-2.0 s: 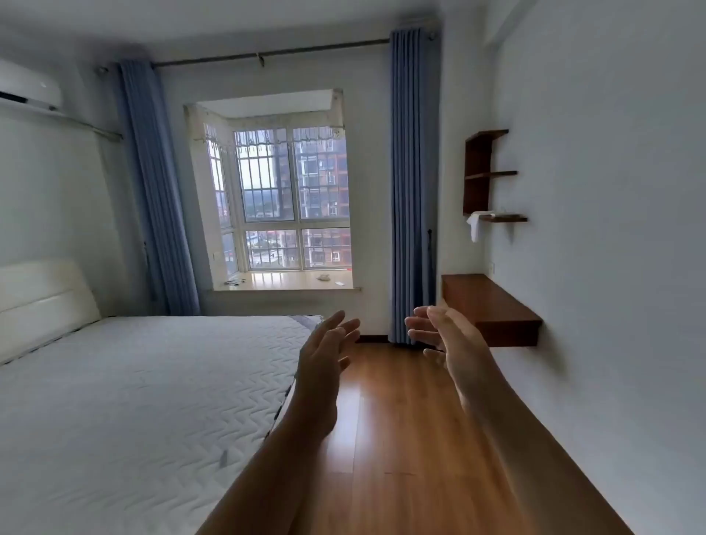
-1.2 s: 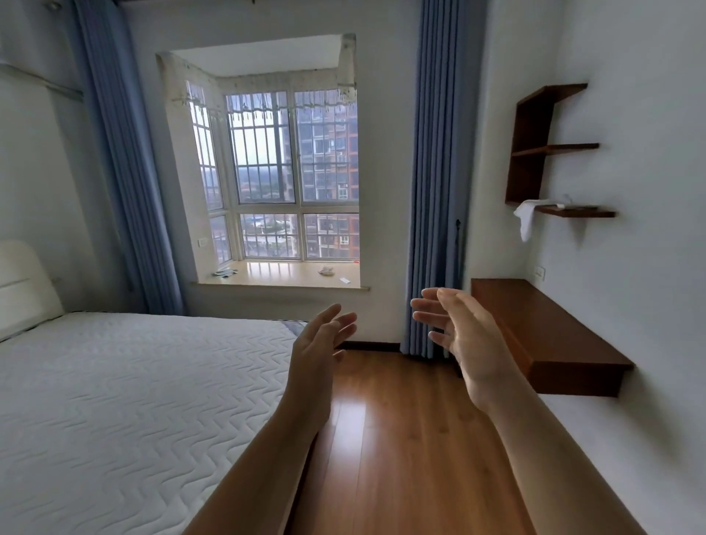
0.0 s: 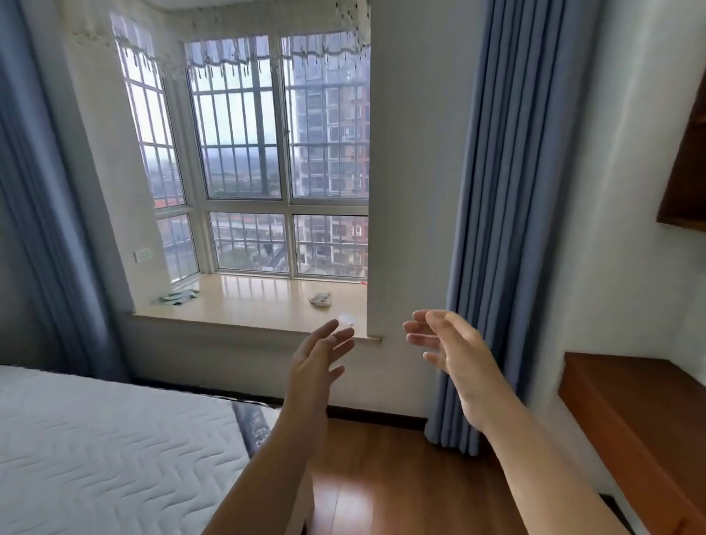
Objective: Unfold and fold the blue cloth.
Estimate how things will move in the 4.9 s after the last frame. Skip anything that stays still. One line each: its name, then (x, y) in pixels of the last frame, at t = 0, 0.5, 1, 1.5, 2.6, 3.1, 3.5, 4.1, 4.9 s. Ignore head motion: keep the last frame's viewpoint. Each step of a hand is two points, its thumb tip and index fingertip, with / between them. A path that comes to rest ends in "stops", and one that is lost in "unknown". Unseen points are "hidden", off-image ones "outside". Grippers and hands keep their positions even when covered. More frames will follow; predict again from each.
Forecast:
left hand: (333, 336)/(344, 317) (317, 274)/(323, 266) (308, 246)/(312, 240) (294, 238)/(297, 234) (193, 230)/(196, 226) (164, 228)/(168, 225) (148, 227)/(152, 225) (167, 247)/(170, 245) (176, 296)/(176, 296)
right hand: (426, 312)/(406, 314) (368, 258)/(360, 259) (338, 235)/(332, 237) (315, 228)/(311, 229) (212, 219)/(208, 220) (183, 220)/(180, 220) (167, 223)/(163, 223) (189, 241)/(185, 241) (187, 291)/(187, 292)

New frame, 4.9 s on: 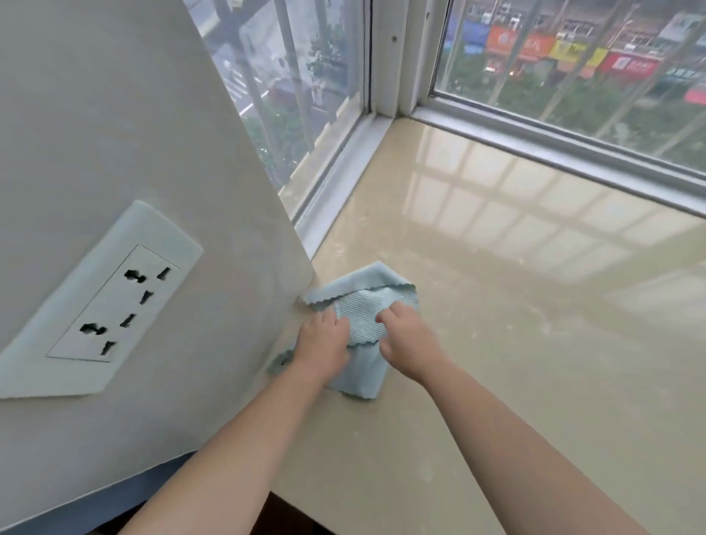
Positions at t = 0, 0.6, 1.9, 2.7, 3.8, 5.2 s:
light blue stained cloth: (360, 327) (369, 326) (584, 306) outside outside (491, 397)
left hand: (345, 338)/(341, 323) (348, 299)/(355, 301) (567, 180)/(562, 195) unknown
right hand: (389, 334)/(381, 318) (381, 325)/(383, 313) outside unknown

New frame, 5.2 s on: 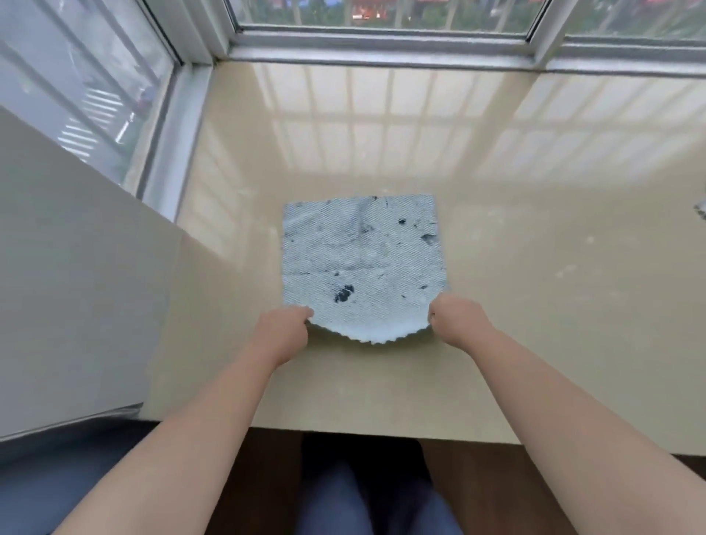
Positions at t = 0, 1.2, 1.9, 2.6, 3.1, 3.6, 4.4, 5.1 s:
light blue stained cloth: (364, 268) (366, 301) stops
left hand: (297, 321)/(308, 307) (350, 241)/(349, 214) (309, 233)/(289, 205) (353, 284)/(346, 257) (338, 292)/(328, 264) (344, 322)/(337, 292) (353, 340)/(346, 313) (304, 345)/(289, 314)
right hand: (442, 314)/(433, 313) (353, 240)/(357, 215) (416, 233)/(434, 207) (378, 276)/(385, 248) (391, 284)/(404, 253) (376, 322)/(383, 291) (364, 335)/(369, 303) (417, 336)/(424, 306)

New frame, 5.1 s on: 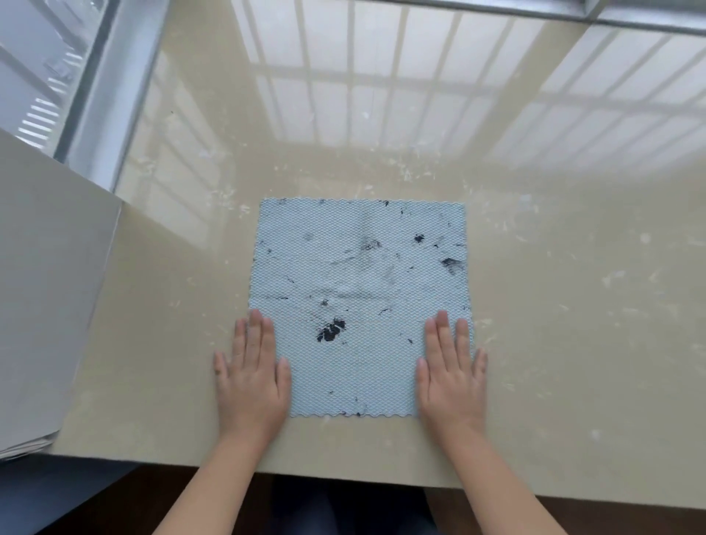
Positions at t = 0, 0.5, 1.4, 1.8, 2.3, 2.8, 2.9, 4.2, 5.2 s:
left hand: (280, 358)/(261, 317) (263, 354)/(234, 317) (333, 281)/(324, 253) (356, 271)/(351, 235) (344, 250)/(342, 239) (346, 231)/(336, 194) (337, 231)/(324, 192) (311, 215)/(309, 222) (306, 223)/(305, 228)
right hand: (425, 353)/(435, 314) (449, 355)/(464, 316) (405, 287)/(409, 304) (397, 299)/(400, 322) (368, 232)/(370, 212) (354, 228)/(362, 198) (373, 225)/(382, 190) (356, 239)/(367, 200) (356, 238)/(366, 201)

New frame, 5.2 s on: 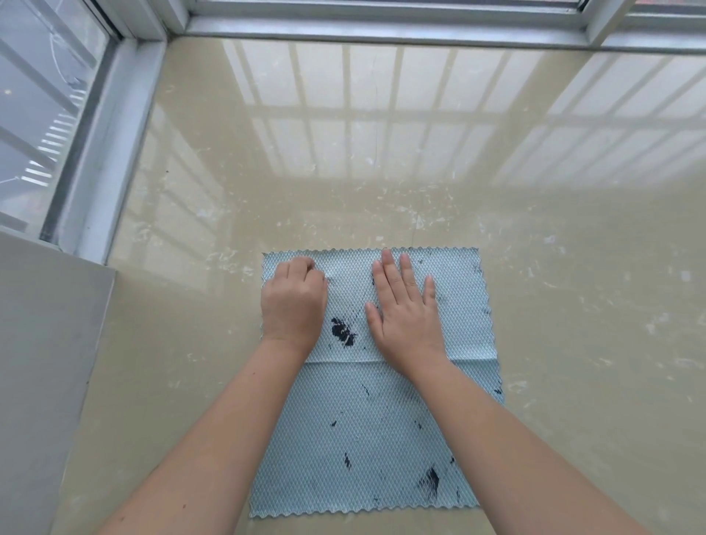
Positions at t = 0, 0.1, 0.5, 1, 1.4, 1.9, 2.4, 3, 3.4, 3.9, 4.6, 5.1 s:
left hand: (314, 281)/(313, 287) (316, 275)/(314, 284) (311, 274)/(312, 278) (307, 282)/(309, 279) (225, 339)/(224, 332) (128, 462)/(120, 457) (96, 471)/(96, 469) (131, 428)/(132, 426) (316, 331)/(321, 322) (374, 297)/(373, 265) (336, 307)/(328, 269) (342, 360)/(328, 314)
right hand: (370, 300)/(378, 256) (370, 300)/(377, 256) (370, 301)/(378, 255) (335, 281)/(333, 267) (225, 334)/(206, 333) (130, 450)/(111, 450) (114, 474)/(114, 448) (167, 421)/(148, 407) (366, 298)/(367, 276) (381, 288)/(385, 253) (410, 289)/(439, 248) (401, 346)/(412, 302)

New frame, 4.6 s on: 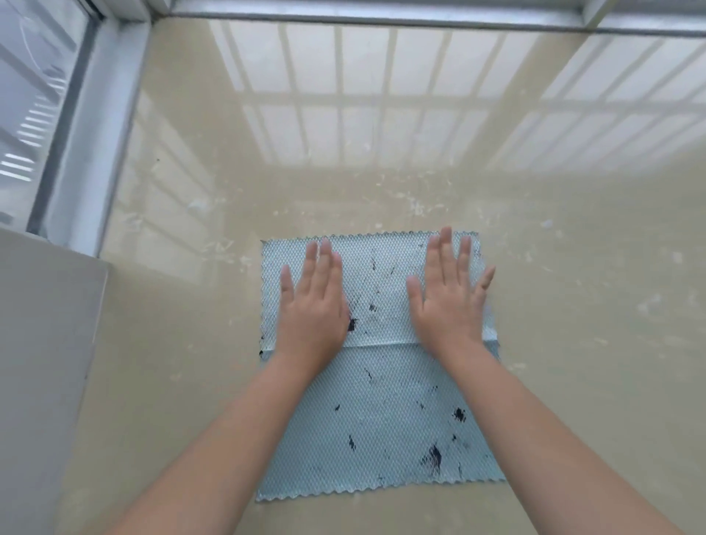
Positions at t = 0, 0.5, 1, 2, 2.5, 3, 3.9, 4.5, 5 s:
light blue stained cloth: (378, 354) (380, 354) (381, 352) (385, 362) (405, 366) (415, 367) (408, 360) (412, 355) (408, 361)
left hand: (337, 294)/(328, 256) (344, 347)/(329, 302) (372, 410)/(359, 368) (364, 408)/(349, 390) (381, 350)/(373, 334) (387, 341)/(365, 308) (360, 300)/(351, 262) (342, 275)/(325, 231) (395, 340)/(387, 302)
right hand: (411, 275)/(439, 233) (403, 331)/(413, 288) (384, 404)/(390, 354) (415, 352)/(409, 323) (433, 393)/(423, 378) (444, 356)/(444, 315) (412, 294)/(427, 248) (470, 270)/(480, 229) (403, 329)/(407, 289)

